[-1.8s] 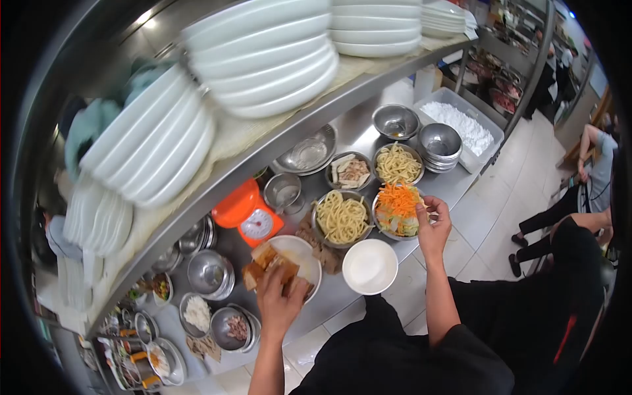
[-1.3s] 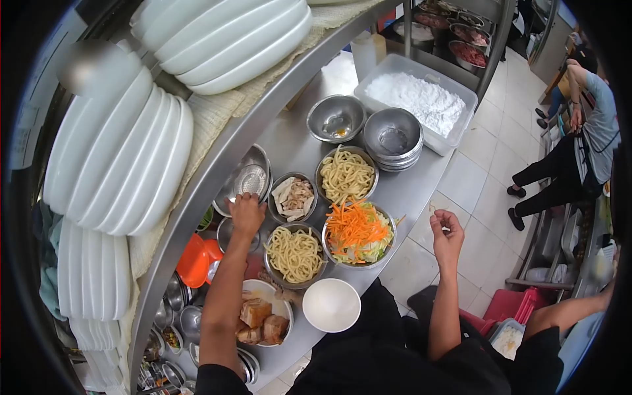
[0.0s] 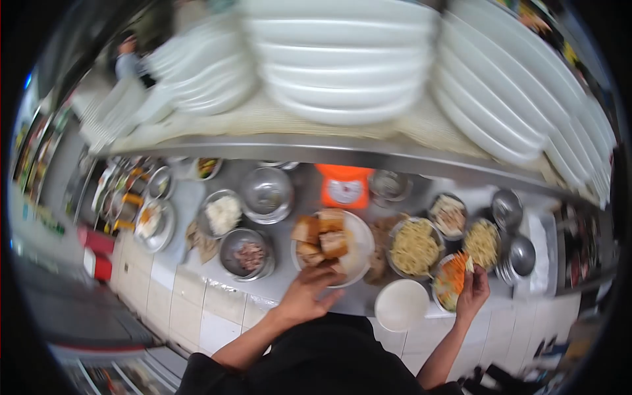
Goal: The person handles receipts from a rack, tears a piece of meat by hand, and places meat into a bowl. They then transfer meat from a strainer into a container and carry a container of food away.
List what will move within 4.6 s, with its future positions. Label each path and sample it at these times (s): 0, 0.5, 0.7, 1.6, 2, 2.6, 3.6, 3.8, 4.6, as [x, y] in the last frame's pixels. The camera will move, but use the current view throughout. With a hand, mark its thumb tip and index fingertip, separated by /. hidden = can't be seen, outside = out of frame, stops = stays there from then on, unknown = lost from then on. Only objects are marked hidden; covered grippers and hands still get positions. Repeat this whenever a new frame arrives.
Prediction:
small cabbage scrap: [470, 265] [223, 241] [199, 249] hidden hidden hidden hidden hidden hidden
square white dish of meat and broccoli: [206, 167] [206, 167] [206, 167] [205, 166] [201, 169] [185, 206] [307, 334] [333, 333] [500, 331]
left hand: [337, 287]/[335, 274] [182, 278]/[181, 274] [160, 266]/[166, 262] [97, 203]/[100, 205] [100, 207]/[98, 205] [138, 224]/[142, 221] unknown
right hand: [467, 270]/[469, 265] [229, 245]/[227, 237] [202, 252]/[200, 247] [214, 176]/[222, 176] [213, 173]/[212, 178] [205, 230]/[207, 229] [322, 361]/[320, 353] [342, 362]/[342, 353] [483, 351]/[477, 347]

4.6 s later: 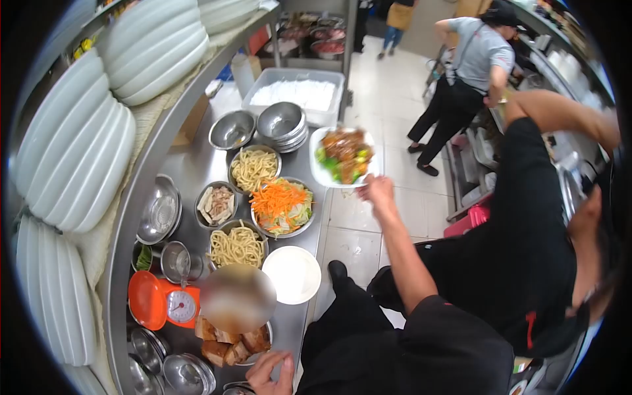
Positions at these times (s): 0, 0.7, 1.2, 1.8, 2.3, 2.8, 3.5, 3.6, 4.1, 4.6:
white paper tub: [291, 275] [315, 227] [361, 150] [398, 111] [424, 105] [430, 95] [372, 84] [359, 85] [328, 151] [370, 186]
square white dish of meat and broccoli: [343, 157] [411, 117] [464, 127] [498, 131] [506, 126] hidden hidden hidden hidden hidden
left hand: [285, 356]/[282, 349] [300, 241]/[295, 235] [352, 147]/[342, 146] [386, 98]/[382, 99] [418, 94]/[414, 96] [420, 91]/[417, 95] [360, 88]/[360, 96] [347, 91]/[348, 99] [341, 177]/[347, 183] [393, 211]/[396, 214]
right hand: [367, 173]/[361, 180] [419, 135]/[414, 137] [464, 144]/[459, 145] [498, 150]/[493, 151] [505, 137]/[501, 141] [494, 114]/[497, 114] [403, 131]/[402, 129] [388, 122]/[385, 117] [336, 114]/[325, 113] [361, 170]/[340, 203]

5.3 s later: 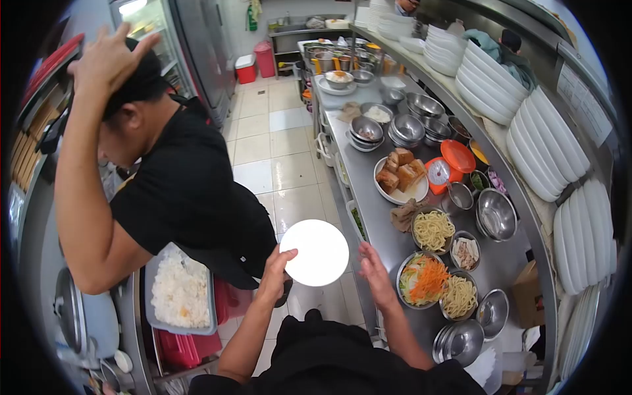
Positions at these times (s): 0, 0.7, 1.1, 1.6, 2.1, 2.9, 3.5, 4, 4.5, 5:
white paper tub: [314, 253] [331, 148] [303, 106] [284, 88] [307, 67] [322, 47] [336, 46] stops
left hand: [292, 249]/[297, 240] [324, 130]/[328, 137] [296, 90]/[297, 102] [275, 76]/[280, 82] [298, 53]/[303, 59] [294, 34]/[299, 39] [300, 32]/[300, 35] [323, 37]/[325, 37] stops
right hand: [363, 260]/[364, 243] [411, 194]/[417, 191] [385, 133]/[390, 130] [329, 81]/[333, 80] [331, 57]/[334, 56] [326, 43]/[328, 44] [341, 44]/[349, 41] [324, 38]/[325, 38] [323, 42]/[324, 43] [323, 43]/[324, 44]

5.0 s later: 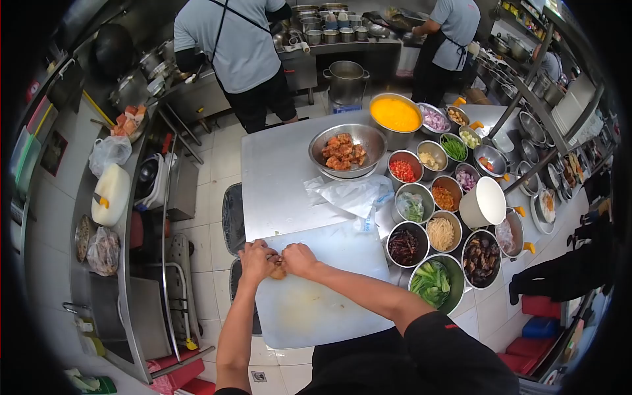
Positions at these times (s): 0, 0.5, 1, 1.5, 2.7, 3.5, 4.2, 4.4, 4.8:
steel colander of fried meat: [348, 150] [348, 150] [349, 149] [351, 148] [352, 149] [350, 153] [378, 166] [357, 175] [334, 175]
clear plastic bag: [354, 197] [354, 197] [354, 197] [345, 195] [382, 311] [389, 306] stops
small morsel of meat: hidden [354, 298] [420, 281] hidden hidden hidden hidden hidden hidden
left hand: [274, 256]/[274, 251] [289, 218]/[283, 219] [330, 157]/[323, 174] [318, 159]/[307, 170] [394, 295]/[385, 287] [328, 168]/[327, 171] [347, 194]/[344, 191] [325, 202]/[322, 200] [296, 205]/[293, 202]
right hand: [285, 259]/[288, 258] [364, 291]/[352, 284] [433, 302]/[422, 281] [362, 199]/[365, 190] [447, 302]/[458, 294] [443, 361]/[439, 366] [458, 349]/[452, 354] [457, 332]/[447, 340] [497, 307]/[493, 313]

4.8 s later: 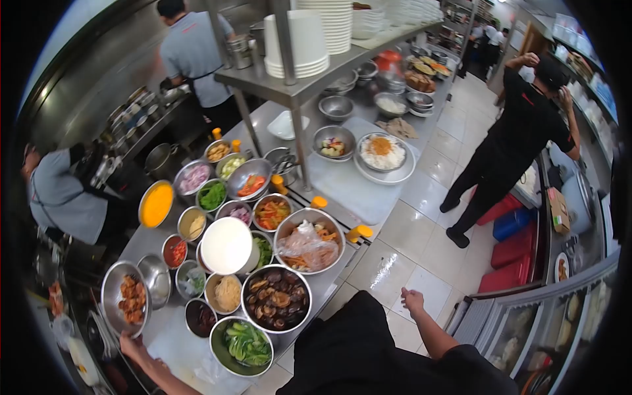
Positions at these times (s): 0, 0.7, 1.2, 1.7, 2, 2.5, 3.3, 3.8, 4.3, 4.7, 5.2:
steel colander of fried meat: [126, 299] [259, 183] [327, 163] [415, 109] [434, 95] [426, 64] [435, 48] [440, 52] [439, 59] stops
left hand: [126, 328]/[125, 326] [256, 207]/[245, 207] [297, 177]/[288, 179] [406, 122]/[400, 121] [429, 103]/[425, 101] [420, 67]/[418, 67] [446, 58]/[446, 59] [454, 64]/[450, 65] [454, 73]/[452, 73] stops
right hand: [402, 287]/[402, 294] [439, 177]/[440, 181] [457, 203]/[459, 206] [447, 165]/[448, 169] [454, 99]/[457, 99] [454, 50]/[455, 50] outside stops

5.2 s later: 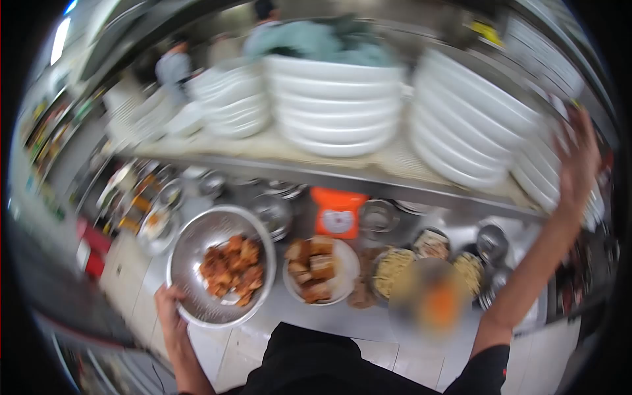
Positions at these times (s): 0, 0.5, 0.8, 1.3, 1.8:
steel colander of fried meat: [221, 267] [149, 262] [119, 272] [109, 274] [104, 266]
white dish with pork slices: [142, 111] [142, 111] [142, 111] [128, 114] [94, 191]
left hand: [179, 292]/[179, 283] [128, 288]/[126, 282] [106, 294]/[105, 290] [99, 294]/[98, 291] [94, 282]/[93, 279]
right hand: [585, 118]/[576, 105] [160, 155]/[156, 127] [135, 123]/[132, 107] [122, 121]/[125, 113] [93, 202]/[91, 196]

